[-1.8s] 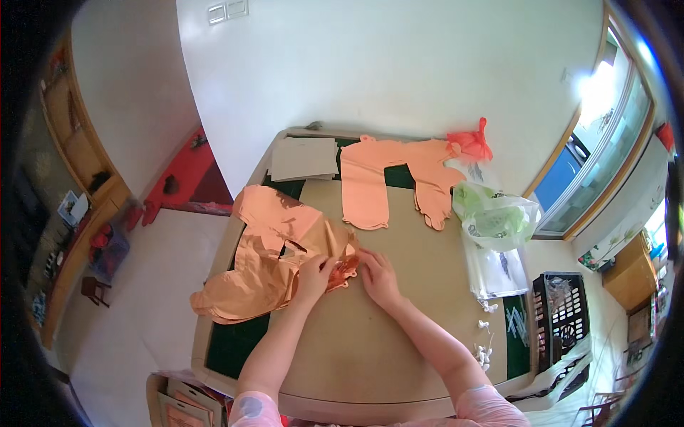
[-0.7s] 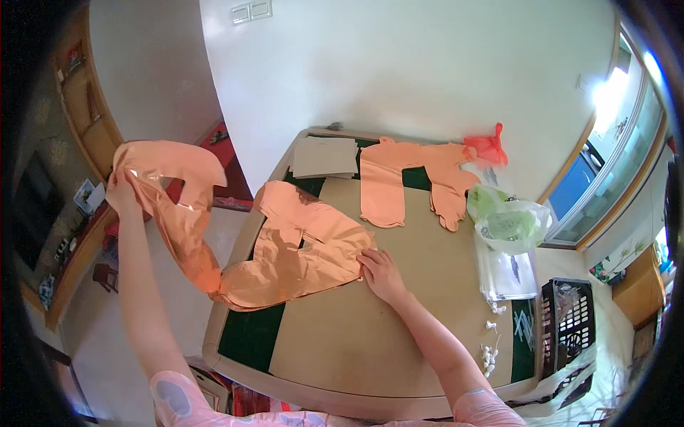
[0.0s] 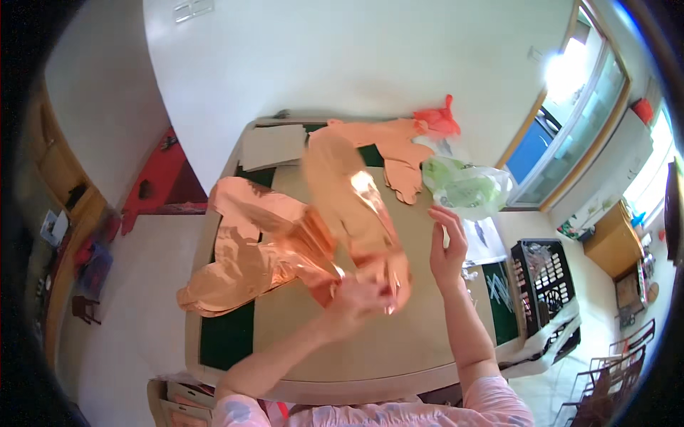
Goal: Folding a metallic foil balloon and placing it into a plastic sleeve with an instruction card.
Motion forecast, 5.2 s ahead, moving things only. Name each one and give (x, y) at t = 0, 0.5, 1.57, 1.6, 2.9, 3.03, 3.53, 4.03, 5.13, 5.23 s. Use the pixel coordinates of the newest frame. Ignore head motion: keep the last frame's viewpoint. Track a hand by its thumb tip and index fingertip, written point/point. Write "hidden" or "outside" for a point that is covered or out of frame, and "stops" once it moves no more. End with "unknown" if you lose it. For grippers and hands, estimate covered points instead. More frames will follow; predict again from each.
rose-gold number-shaped foil balloon: (351, 235) (377, 273) (324, 263) stops
wide rose-gold shaped foil balloon: (401, 153) (401, 153) (407, 153) (405, 149) (391, 274) (389, 269) (382, 280) stops
long rose-gold bottle-shaped foil balloon: (340, 135) (340, 135) (340, 135) (340, 135) (340, 135) (340, 135) (340, 135) (339, 159) stops
left hand: (380, 312)/(390, 301) (384, 373)/(395, 345) (408, 217)/(404, 195) (408, 217)/(404, 195) (353, 332)/(351, 303) (351, 334)/(350, 303) (346, 270)/(347, 250) (337, 210)/(334, 208) (337, 201)/(335, 199) (338, 200)/(336, 198)
right hand: (438, 225)/(433, 213) (408, 293)/(409, 272) (418, 153)/(421, 160) (423, 145)/(425, 152) (379, 315)/(374, 293) (378, 311)/(372, 290) (399, 256)/(395, 236) (353, 204)/(343, 194) (352, 190)/(352, 191) (353, 190)/(352, 190)

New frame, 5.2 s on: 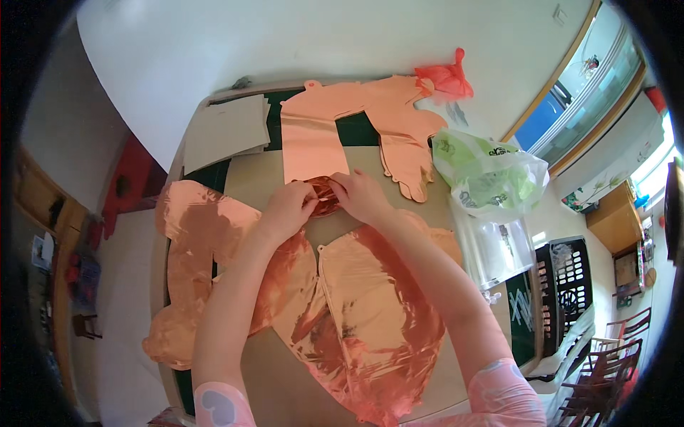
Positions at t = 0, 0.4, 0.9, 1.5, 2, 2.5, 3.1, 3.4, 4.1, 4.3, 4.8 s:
long rose-gold bottle-shaped foil balloon: (313, 149) (312, 148) (312, 146) (318, 138) (330, 122) (329, 104) (518, 110) (563, 156) (538, 186) (511, 264) (464, 338)
left hand: (312, 200)/(310, 196) (298, 198)/(299, 190) (311, 183)/(305, 186) (293, 168)/(294, 154) (320, 168)/(322, 163) (318, 160)/(310, 142) (328, 149)/(306, 118) (323, 112)/(324, 113) (451, 221)/(434, 199) (455, 316)/(449, 283) (451, 393)/(454, 346)
right hand: (333, 183)/(332, 182) (330, 184)/(329, 185) (331, 185)/(331, 184) (349, 154)/(347, 148) (362, 133)/(359, 121) (357, 116)/(351, 101) (647, 125)/(649, 103) (649, 152)/(643, 99) unknown

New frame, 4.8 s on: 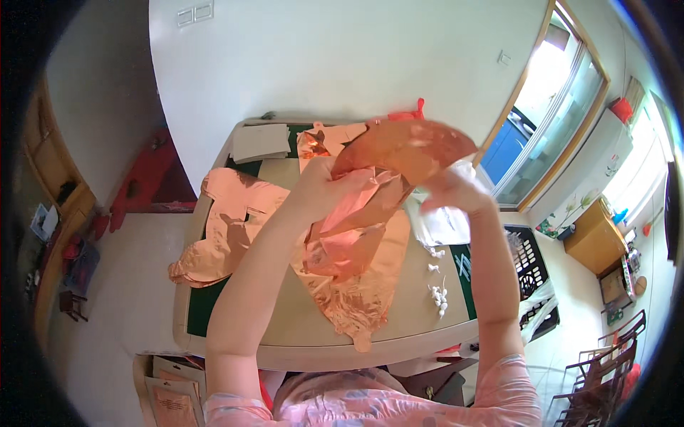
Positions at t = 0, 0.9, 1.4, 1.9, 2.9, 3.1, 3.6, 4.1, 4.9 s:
long rose-gold bottle-shaped foil balloon: (374, 187) (357, 267) (353, 268) (357, 272) stops
left hand: (361, 177)/(364, 174) (345, 300)/(354, 289) (331, 294)/(335, 266) (331, 299)/(333, 266) (316, 324)/(316, 303) (312, 317)/(312, 299) (322, 227)/(321, 221) (335, 210)/(332, 208) (312, 279)/(315, 269)
right hand: (410, 197)/(403, 178) (383, 235)/(379, 230) (380, 233)/(376, 226) (386, 258)/(379, 245) (397, 295)/(393, 278) (392, 286)/(388, 271) (388, 261)/(384, 251) (380, 264)/(374, 251) (393, 295)/(386, 276)

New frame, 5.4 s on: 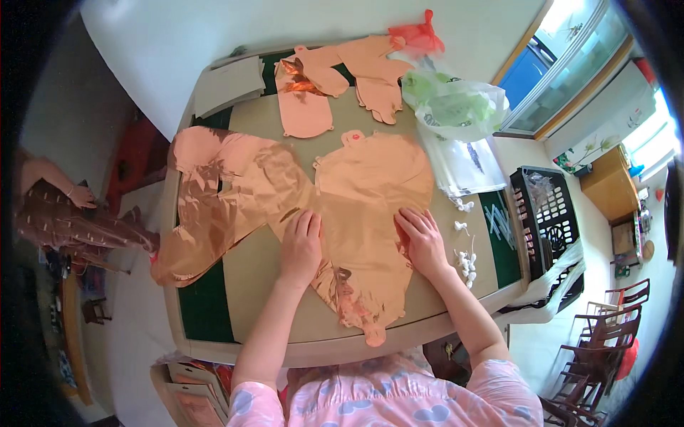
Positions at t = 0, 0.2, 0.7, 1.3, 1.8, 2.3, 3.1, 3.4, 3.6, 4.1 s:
left hand: (319, 231)/(317, 216) (320, 231)/(320, 214) (308, 187)/(307, 184) (316, 171)/(314, 165) (365, 352)/(374, 339) (349, 330)/(353, 316) (326, 311)/(338, 296) (328, 306)/(333, 290) (348, 277)/(353, 258) (366, 277)/(371, 262)
right hand: (401, 234)/(397, 215) (402, 231)/(396, 217) (412, 219)/(403, 199) (406, 218)/(393, 200) (405, 303)/(388, 289) (401, 293)/(390, 278) (420, 292)/(402, 276) (426, 277)/(416, 259) (426, 232)/(427, 222) (411, 226)/(407, 223)

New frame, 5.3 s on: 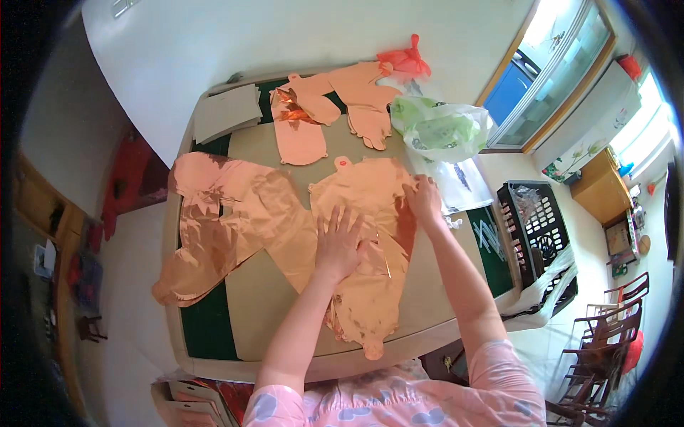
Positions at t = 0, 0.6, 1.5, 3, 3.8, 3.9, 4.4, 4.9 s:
long rose-gold bottle-shaped foil balloon: (369, 243) (364, 253) (364, 258) (363, 264) stops
right hand: (403, 190)/(411, 183) (342, 180)/(345, 173) (387, 211)/(382, 189) (380, 228)/(369, 203) (374, 233)/(366, 205) (375, 233)/(367, 204) (372, 235)/(363, 208) (367, 234)/(363, 210)

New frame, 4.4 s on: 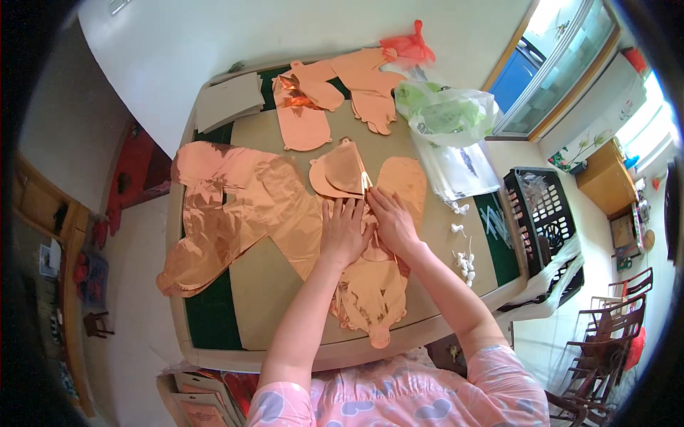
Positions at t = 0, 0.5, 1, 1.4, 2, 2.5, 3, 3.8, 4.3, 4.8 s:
rose-gold number-shaped foil balloon: (403, 187) (403, 187) (403, 187) (398, 217) (367, 215) (361, 215) (351, 218) (355, 216) (343, 229) (345, 218)
long rose-gold bottle-shaped foil balloon: (369, 253) (366, 249) (361, 240) (367, 244) (363, 253) (363, 258) (365, 261) (365, 263) (355, 255) (361, 255)
left hand: (372, 224)/(359, 197) (374, 199)/(373, 192) (364, 188)/(361, 169) (364, 208)/(359, 186) (365, 212)/(360, 189) (345, 193)/(342, 175) (363, 227)/(359, 205) (361, 226)/(360, 206) (277, 232)/(269, 221) (355, 220)/(351, 203)
right hand: (379, 220)/(370, 193) (374, 219)/(370, 196) (377, 222)/(369, 195) (409, 204)/(418, 194) (401, 206)/(398, 189) (376, 224)/(370, 202) (377, 222)/(372, 202) (386, 231)/(376, 213) (374, 214)/(368, 198) (369, 213)/(365, 197)

